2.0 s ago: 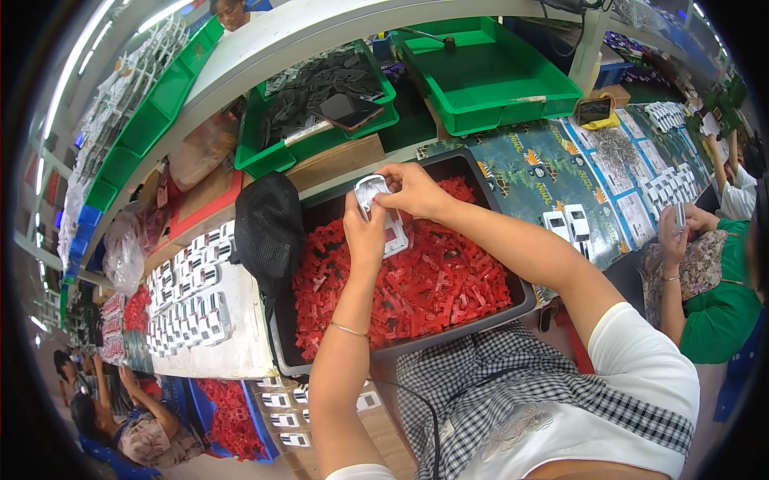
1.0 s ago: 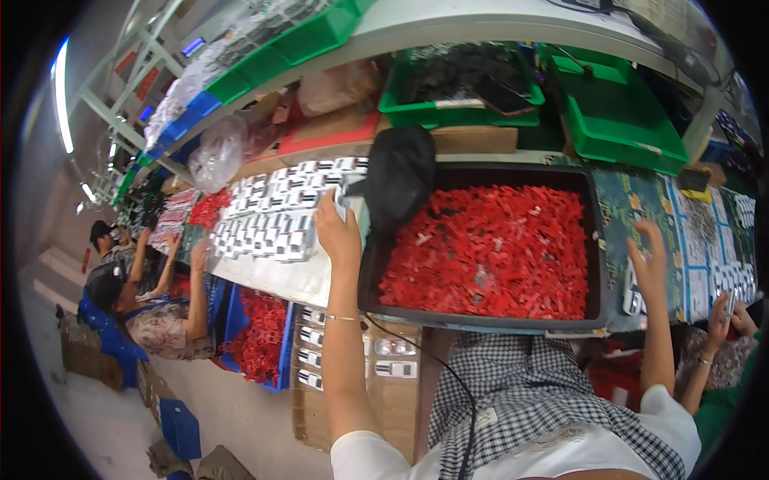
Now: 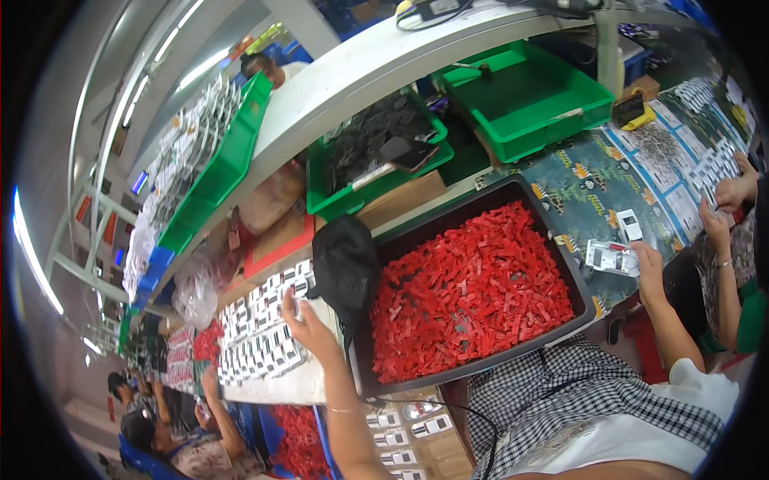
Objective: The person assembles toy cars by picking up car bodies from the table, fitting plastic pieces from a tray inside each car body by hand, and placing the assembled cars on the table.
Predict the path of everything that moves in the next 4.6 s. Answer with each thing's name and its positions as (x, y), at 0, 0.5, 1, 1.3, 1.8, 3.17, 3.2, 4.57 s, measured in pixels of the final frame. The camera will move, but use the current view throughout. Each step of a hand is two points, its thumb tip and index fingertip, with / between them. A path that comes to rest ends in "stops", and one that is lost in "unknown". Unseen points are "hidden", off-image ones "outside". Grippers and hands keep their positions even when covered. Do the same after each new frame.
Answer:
white toy car body: (613, 258) (520, 304) (427, 236) (433, 243) (427, 242) (431, 238) (428, 239) (422, 242)
left hand: (306, 303)/(295, 292) (520, 289)/(522, 255) (409, 227)/(421, 223) (418, 230)/(427, 222) (410, 230)/(418, 221) (419, 230)/(428, 225) (417, 232)/(426, 227) (409, 229)/(417, 225)
right hand: (638, 247)/(629, 250) (539, 268)/(537, 262) (502, 251)/(502, 243) (454, 234)/(456, 228) (434, 230)/(430, 214) (435, 246)/(430, 239) (434, 248)/(429, 241) (433, 250)/(425, 243)

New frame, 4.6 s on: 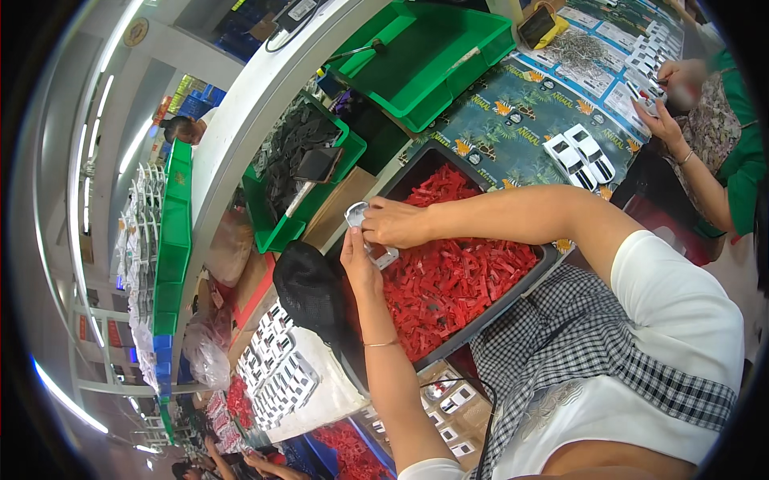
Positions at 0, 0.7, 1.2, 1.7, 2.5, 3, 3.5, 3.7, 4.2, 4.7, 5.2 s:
white toy car body: (371, 235) (372, 231) (369, 230) (372, 230) (378, 235) (381, 234) (375, 234) (376, 231) (315, 338) (331, 351) (299, 368)
red plastic insert: hidden hidden hidden hidden (372, 227) hidden hidden hidden (305, 334) hidden hidden
left hand: (352, 229)/(360, 221) (349, 229)/(357, 215) (347, 231)/(355, 215) (350, 231)/(357, 216) (366, 230)/(365, 220) (371, 227)/(367, 221) (368, 228)/(360, 221) (369, 226)/(361, 220) (304, 339)/(296, 330) (337, 358)/(319, 347) (309, 368)/(294, 363)
right hand: (382, 239)/(373, 235) (374, 224)/(370, 219) (373, 224)/(366, 218) (374, 222)/(368, 217) (376, 228)/(359, 199) (375, 223)/(366, 204) (371, 225)/(364, 206) (370, 225)/(363, 204) (468, 187)/(458, 169) (570, 186)/(560, 166) (570, 207)/(566, 180)

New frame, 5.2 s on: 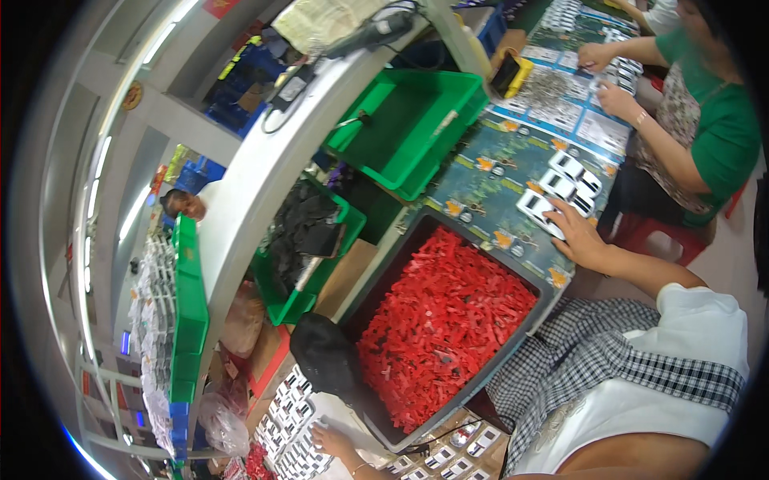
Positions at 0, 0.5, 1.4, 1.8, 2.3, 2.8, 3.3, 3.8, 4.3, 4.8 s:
white toy car body: (542, 215) (501, 233) (370, 310) (373, 305) (380, 310) (390, 308) (389, 301) (379, 302) stops
left hand: (330, 431)/(314, 427) (373, 368)/(347, 352) (357, 298)/(358, 292) (362, 295)/(360, 287) (367, 296)/(368, 287) (366, 297)/(374, 284) (362, 302)/(373, 287) (354, 300)/(364, 285) stops
right hand: (557, 241)/(547, 217) (525, 220)/(506, 219) (421, 286)/(416, 281) (417, 293)/(411, 287) (368, 298)/(361, 293) (379, 305)/(363, 299) (387, 297)/(379, 294) (391, 309)/(388, 298) stops

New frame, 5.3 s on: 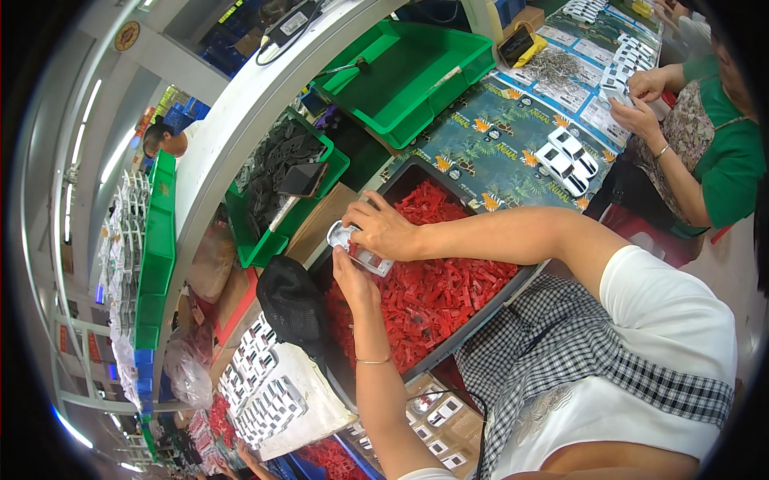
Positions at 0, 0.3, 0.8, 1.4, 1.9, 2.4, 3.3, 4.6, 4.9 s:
white toy car body: (359, 247) (358, 253) (362, 249) (357, 250) (360, 253) (364, 252) (334, 274) (272, 399) hidden
white toy car body: (561, 169) (561, 169) (561, 169) (561, 169) (561, 169) (561, 169) (561, 169) (527, 172) (488, 210)
red plastic insert: (353, 247) hidden hidden hidden (352, 246) (344, 257) (330, 276) hidden hidden
left hand: (336, 249)/(344, 235) (335, 251)/(344, 238) (340, 246)/(349, 234) (336, 247)/(345, 236) (349, 246)/(349, 237) (355, 244)/(355, 238) (320, 274)/(323, 260) (278, 387)/(262, 389) (356, 311)/(328, 284)
right hand: (364, 245)/(360, 239) (362, 252)/(356, 245) (362, 243)/(356, 237) (362, 245)/(353, 240) (358, 245)/(346, 222) (358, 243)/(350, 224) (385, 217)/(373, 190) (561, 167)/(552, 162) (518, 186)/(506, 185)

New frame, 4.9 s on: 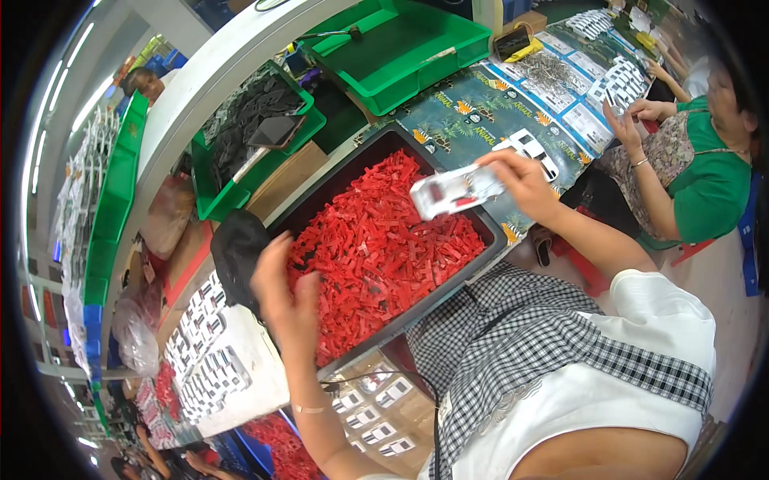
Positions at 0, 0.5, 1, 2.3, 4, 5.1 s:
white toy car body: (458, 190) (320, 229) (320, 223) (315, 220) (312, 228) hidden
white toy car body: (519, 158) (519, 158) (519, 158) (519, 158) (519, 158) (496, 158)
red plastic insert: hidden hidden hidden (308, 224) (287, 229) hidden
left hand: (311, 280)/(284, 248) (318, 206)/(318, 199) (298, 217)/(296, 205) (285, 222)/(295, 206) (279, 224)/(274, 211) (210, 317)/(194, 319)
right hand: (491, 170)/(479, 167) (396, 220)/(381, 223) (312, 219)/(311, 207) (322, 222)/(318, 217) (380, 137)/(375, 125) (522, 138)/(506, 137)

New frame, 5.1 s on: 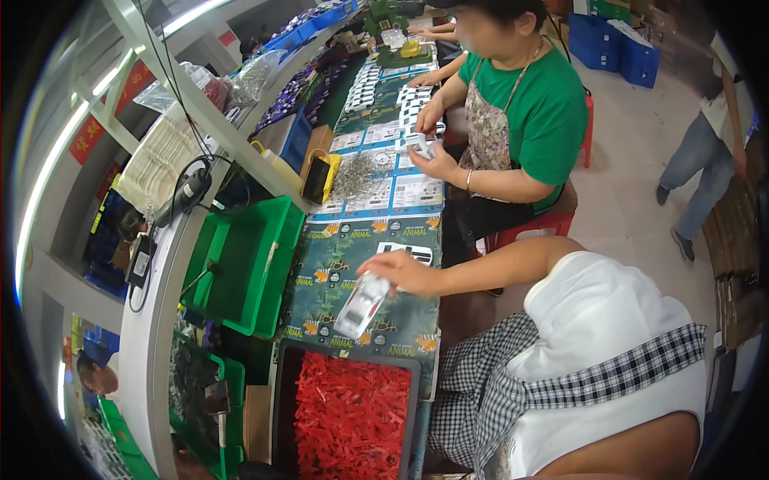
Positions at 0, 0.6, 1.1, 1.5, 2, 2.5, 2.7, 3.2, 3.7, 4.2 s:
white toy car body: (363, 305) (285, 449) (285, 441) (285, 440) (294, 446) (301, 441) (305, 440) (303, 432) stops
red plastic insert: hidden hidden hidden hidden hidden (289, 443) (297, 443) (305, 435) (300, 434) (291, 431)
left hand: outside (278, 442)/(284, 434) (264, 446)/(267, 428) (264, 447)/(268, 429) (274, 444)/(277, 427) (275, 450)/(281, 430) (280, 447)/(285, 428) (284, 447)/(282, 427) (284, 444)/(284, 425) (288, 435)/(286, 425)
right hand: (369, 268)/(360, 276) (330, 408)/(318, 404) (338, 414)/(330, 406) (332, 407)/(326, 400) (287, 444)/(285, 438) (302, 446)/(286, 440) (305, 440)/(298, 436) (310, 431)/(298, 433) (301, 430)/(298, 430) (295, 431)/(274, 423)

